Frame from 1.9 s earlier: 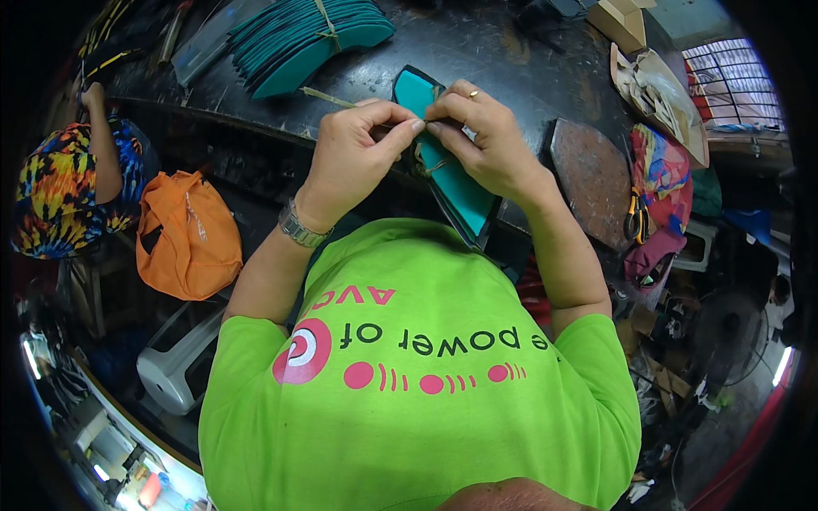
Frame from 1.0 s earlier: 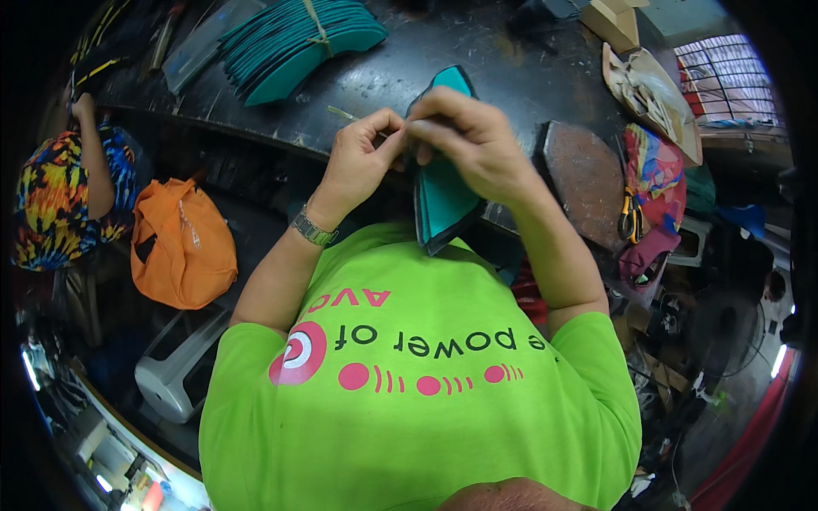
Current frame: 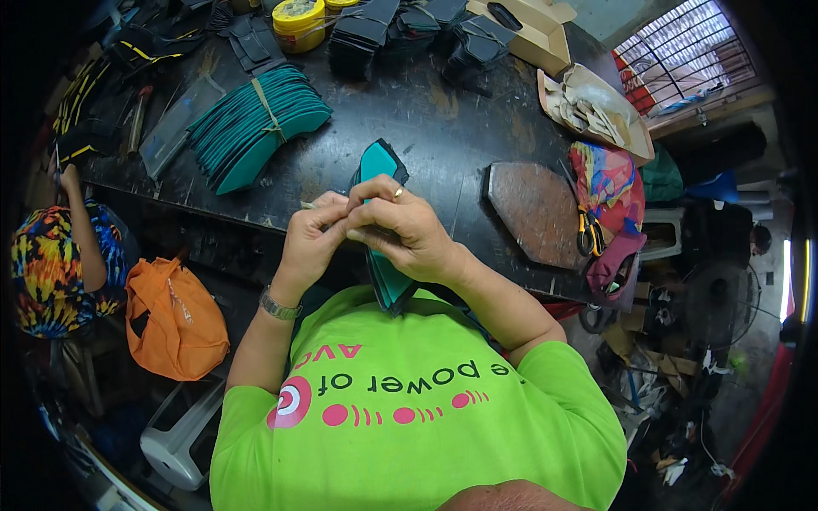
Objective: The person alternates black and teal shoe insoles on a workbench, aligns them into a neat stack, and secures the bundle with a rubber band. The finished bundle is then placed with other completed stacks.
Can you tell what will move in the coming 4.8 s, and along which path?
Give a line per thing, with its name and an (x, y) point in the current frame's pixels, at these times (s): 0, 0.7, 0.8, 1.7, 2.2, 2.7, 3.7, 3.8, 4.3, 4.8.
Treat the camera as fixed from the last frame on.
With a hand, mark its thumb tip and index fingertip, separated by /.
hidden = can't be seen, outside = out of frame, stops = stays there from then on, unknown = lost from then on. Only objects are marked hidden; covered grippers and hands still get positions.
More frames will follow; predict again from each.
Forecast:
smaller tied bundle of teal and black insoles: (385, 230) (390, 231) (388, 231) (384, 231) (386, 231) (387, 230) (385, 215) (385, 208) (390, 191) (387, 193)
left hand: (359, 221)/(365, 208) (359, 210)/(365, 206) (358, 211)/(363, 208) (350, 209)/(359, 210) (353, 207)/(354, 203) (360, 210)/(367, 205) (372, 207)/(360, 181) (387, 205)/(363, 173) (377, 198)/(361, 156) (251, 111)/(234, 95)
right hand: (353, 231)/(353, 226) (375, 209)/(354, 183) (374, 212)/(357, 189) (372, 217)/(354, 198) (372, 202)/(367, 194) (378, 214)/(376, 204) (385, 204)/(408, 159) (388, 204)/(413, 150) (393, 181)/(416, 142) (400, 184)/(427, 155)

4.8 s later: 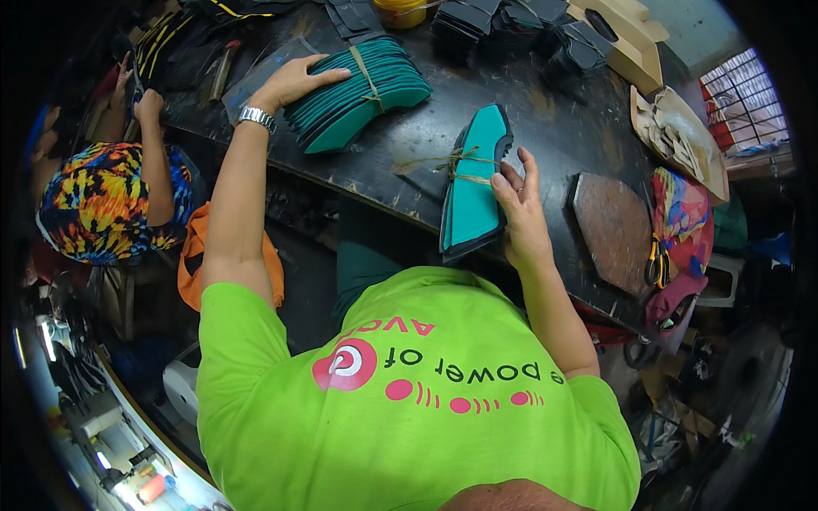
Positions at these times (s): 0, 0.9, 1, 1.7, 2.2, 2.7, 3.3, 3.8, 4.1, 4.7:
smaller tied bundle of teal and black insoles: (476, 181) (507, 163) (511, 161) (503, 159) (510, 166) (574, 156) (450, 128) (561, 151) (504, 151) (516, 160)
larger tied bundle of teal and black insoles: (357, 92) (433, 135) (437, 136) (432, 127) (440, 131) (448, 139) (440, 181) (440, 181) (420, 132) (422, 156)
left hand: (347, 78)/(328, 60) (419, 127)/(417, 103) (410, 121)/(412, 98) (403, 121)/(392, 88) (412, 126)/(399, 89) (414, 130)/(410, 97) (430, 138)/(426, 86) (505, 124)/(532, 67) (390, 102)/(370, 89) (373, 142)/(410, 136)
right hand: (492, 175)/(519, 151) (512, 159)/(525, 133) (522, 153)/(532, 131) (512, 173)/(531, 121) (509, 158)/(531, 129) (607, 139)/(587, 113) (459, 115)/(482, 77) (595, 166)/(589, 116) (524, 148)/(537, 123) (554, 168)/(532, 128)

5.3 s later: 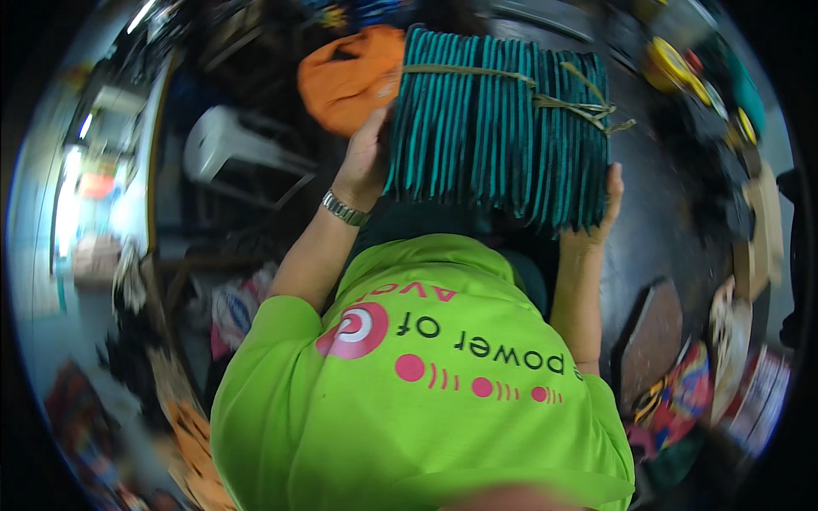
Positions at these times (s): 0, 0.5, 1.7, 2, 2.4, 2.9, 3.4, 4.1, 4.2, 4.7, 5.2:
smaller tied bundle of teal and black insoles: (570, 138) (277, 182) (326, 106) (311, 90) (203, 136) (167, 215) (209, 267) (159, 342) (158, 352) (164, 339) (163, 355)
larger tied bundle of teal and black insoles: (463, 121) (227, 242) (234, 189) (214, 194) (182, 249) (164, 313) (194, 339) (177, 385) (175, 390) (178, 375) (175, 386)
left hand: (375, 103)/(414, 94) (180, 275)/(199, 238) (147, 224)/(180, 185) (134, 241)/(158, 200) (127, 316)/(146, 269) (134, 357)/(135, 318) (168, 364)/(171, 338) (173, 407)/(175, 393) (175, 409)/(175, 397) (178, 396)/(168, 399) (200, 409)/(199, 407)
right hand: (612, 167)/(591, 126) (293, 174)/(270, 140) (363, 132)/(364, 81) (407, 91)/(397, 53) (394, 129)/(381, 65) (216, 221)/(205, 144) (182, 270)/(180, 233) (136, 339)/(134, 338) (136, 348)/(136, 349) (148, 324)/(149, 323) (264, 231)/(263, 228)

